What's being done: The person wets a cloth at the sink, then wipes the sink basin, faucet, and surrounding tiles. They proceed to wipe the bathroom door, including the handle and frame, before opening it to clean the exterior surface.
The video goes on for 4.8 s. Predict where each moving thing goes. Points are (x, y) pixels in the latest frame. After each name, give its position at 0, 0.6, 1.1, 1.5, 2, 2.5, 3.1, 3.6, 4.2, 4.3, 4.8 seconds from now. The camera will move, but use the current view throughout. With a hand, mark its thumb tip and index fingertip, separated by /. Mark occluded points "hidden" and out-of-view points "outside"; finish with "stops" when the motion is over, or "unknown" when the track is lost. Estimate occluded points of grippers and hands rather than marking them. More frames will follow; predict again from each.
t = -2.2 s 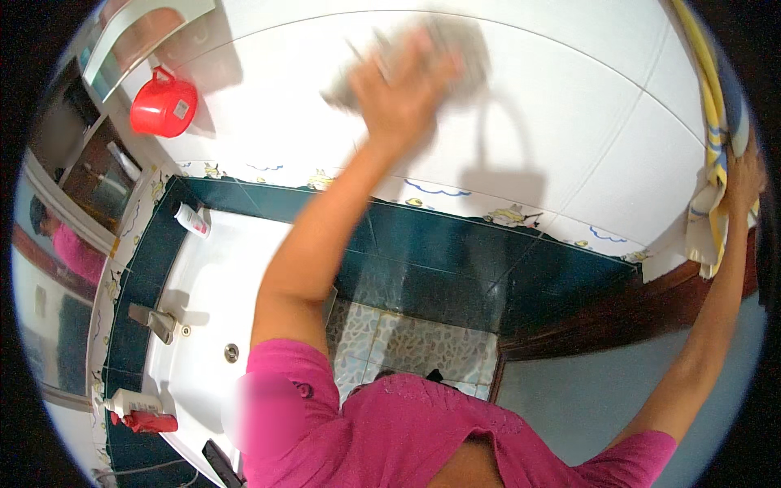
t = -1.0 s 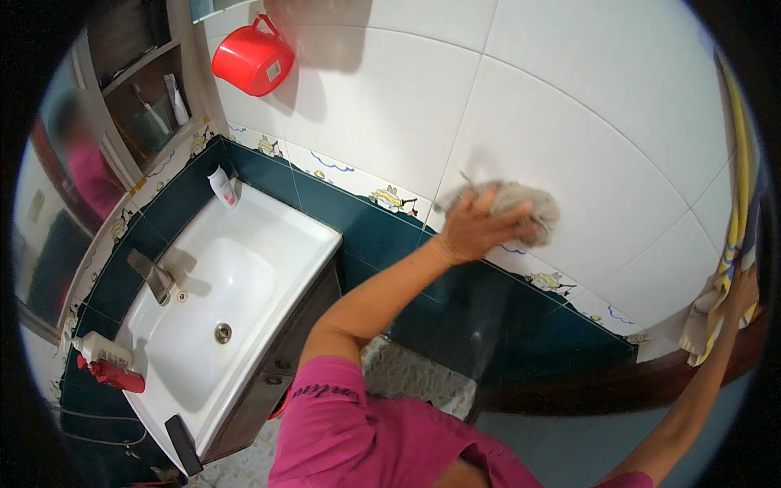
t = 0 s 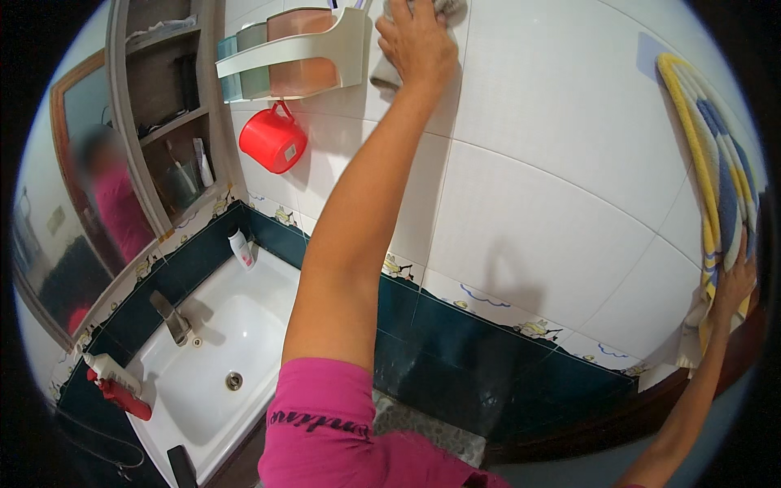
beige cleaning cloth: (412, 27) (524, 194) outside (678, 45) (573, 362) (723, 126) (595, 373) (665, 211) (507, 348) (507, 351) (607, 373)
yellow, blue and white striped towel: (718, 195) (712, 194) (621, 211) (602, 240) stops
left hand: (434, 15)/outside (523, 205)/(542, 201) outside unknown
right hand: (731, 254)/(744, 229) (722, 261)/(740, 229) (554, 300)/(603, 259) (592, 347)/(608, 329) (661, 469)/(667, 461) outside/(635, 485) outside/(608, 485) (595, 481)/(599, 475) outside outside outside

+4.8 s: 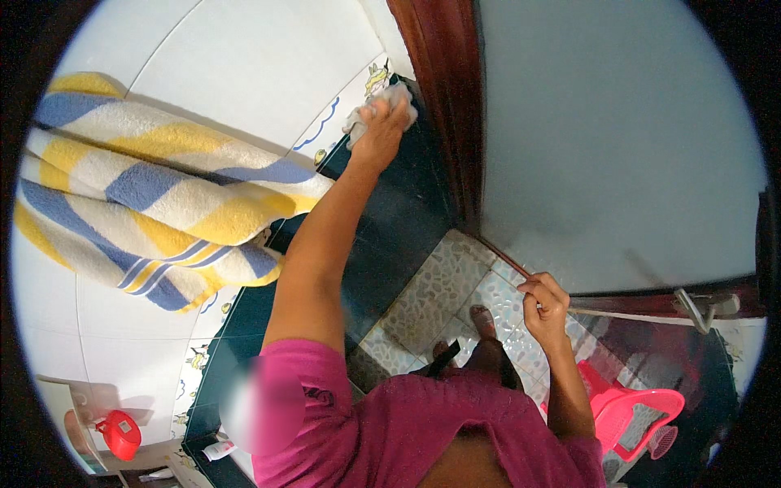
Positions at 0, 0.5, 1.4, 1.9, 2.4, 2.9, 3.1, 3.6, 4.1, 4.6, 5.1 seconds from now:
beige cleaning cloth: (383, 112) (294, 307) (370, 222) (382, 300) (459, 294) (502, 321) (583, 316) hidden hidden hidden hidden
left hand: (388, 132)/(403, 112) (306, 318)/(315, 304) (384, 230)/(386, 217) (369, 282)/(381, 276) (437, 258)/(475, 248) (483, 309)/(517, 279) (562, 350)/(582, 252) unknown
right hand: (531, 292)/(525, 288) (504, 298)/(495, 296) (515, 336)/(509, 329) (478, 326)/(473, 320) (497, 353)/(516, 326) (537, 317)/(547, 301) (634, 318)/(664, 307) (682, 284)/(688, 287) (682, 290)/(686, 292) (686, 293)/(689, 293) (687, 301)/(691, 301)

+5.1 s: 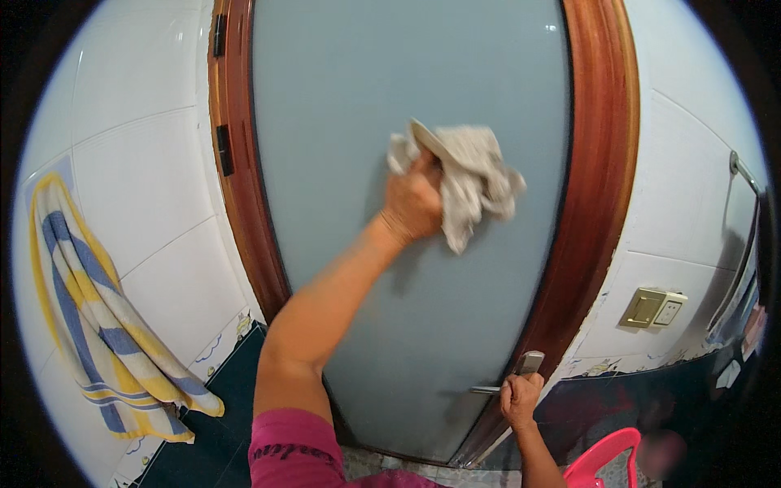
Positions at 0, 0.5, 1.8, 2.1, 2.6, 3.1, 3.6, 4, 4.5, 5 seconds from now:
beige cleaning cloth: (461, 173) (294, 150) (392, 329) (394, 188) (394, 309) (399, 334) (430, 141) (472, 348) (525, 336) hidden
left hand: (465, 188)/(454, 155) (328, 147)/(296, 131) (405, 338)/(415, 321) (415, 204)/(419, 169) (408, 317)/(418, 297) (408, 345)/(417, 327) (519, 126)/(508, 90) (472, 359)/(488, 343) (515, 343)/(537, 329) (596, 76)/(585, 58)

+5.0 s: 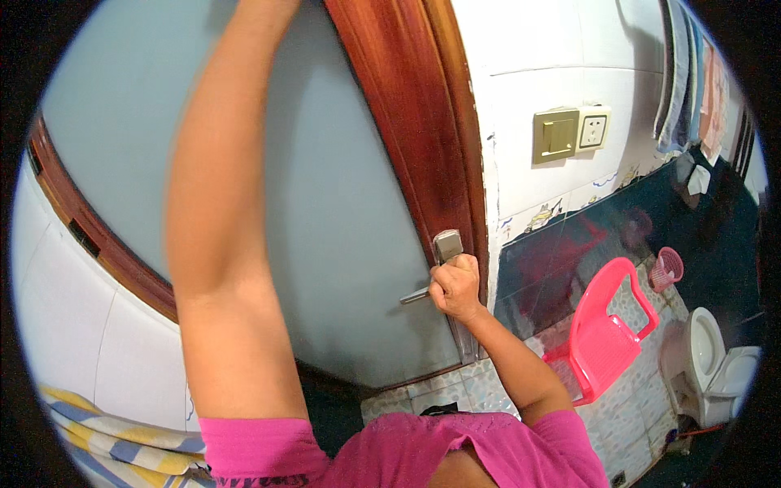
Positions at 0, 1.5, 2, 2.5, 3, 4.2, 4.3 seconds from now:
beige cleaning cloth: hidden (250, 335) (214, 298) (229, 293) (251, 284) (55, 148) (56, 156)
left hand: outside (260, 333)/(247, 327) (220, 302)/(202, 295) (248, 292)/(241, 282) (268, 286)/(267, 276) (68, 122)/(59, 117) (74, 141)/(62, 134)
right hand: (435, 281)/(439, 280) (470, 266)/(468, 262) (472, 266)/(469, 262) (469, 270)/(466, 265) (472, 270)/(469, 266) (472, 272)/(477, 272) (471, 272)/(476, 272)

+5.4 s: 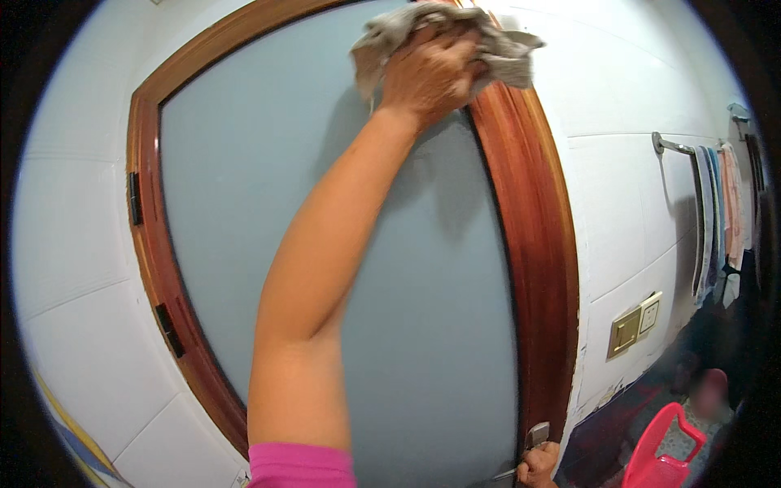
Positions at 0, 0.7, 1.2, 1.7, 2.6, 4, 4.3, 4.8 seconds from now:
beige cleaning cloth: (442, 43) (434, 1) (239, 57) (156, 128) (183, 171) (193, 93) (357, 238) (193, 134)
left hand: (484, 70)/(477, 43) outside (246, 22)/(226, 22) (174, 115)/(164, 120) (209, 171)/(200, 165) (236, 75)/(216, 81) (389, 279)/(373, 223) (228, 96)/(204, 97)
right hand: (521, 466)/(528, 454) (526, 472)/(530, 462) (536, 474)/(540, 467) (545, 468)/(547, 462) (538, 466)/(541, 461) (533, 469)/(534, 466) (535, 467)/(537, 463) (540, 465)/(543, 461)

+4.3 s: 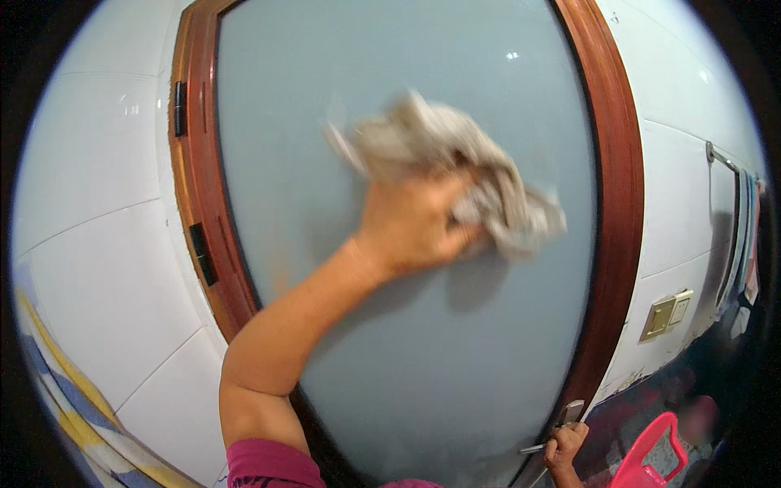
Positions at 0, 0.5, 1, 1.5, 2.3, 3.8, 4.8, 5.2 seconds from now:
beige cleaning cloth: (449, 165) (259, 43) (340, 331) (341, 394) (344, 448) (512, 402) (327, 386) (448, 429)
left hand: (477, 213)/(468, 153) (310, 7)/(275, 9) (369, 345)/(357, 311) (276, 54)/(256, 48) (353, 456)/(347, 446) (513, 430)/(526, 420) (322, 389)/(321, 372) (452, 445)/(462, 433)
right hand: (551, 442)/(554, 438) (556, 442)/(560, 438) (559, 436)/(561, 433) (563, 434)/(566, 433) (559, 430)/(555, 426) stops

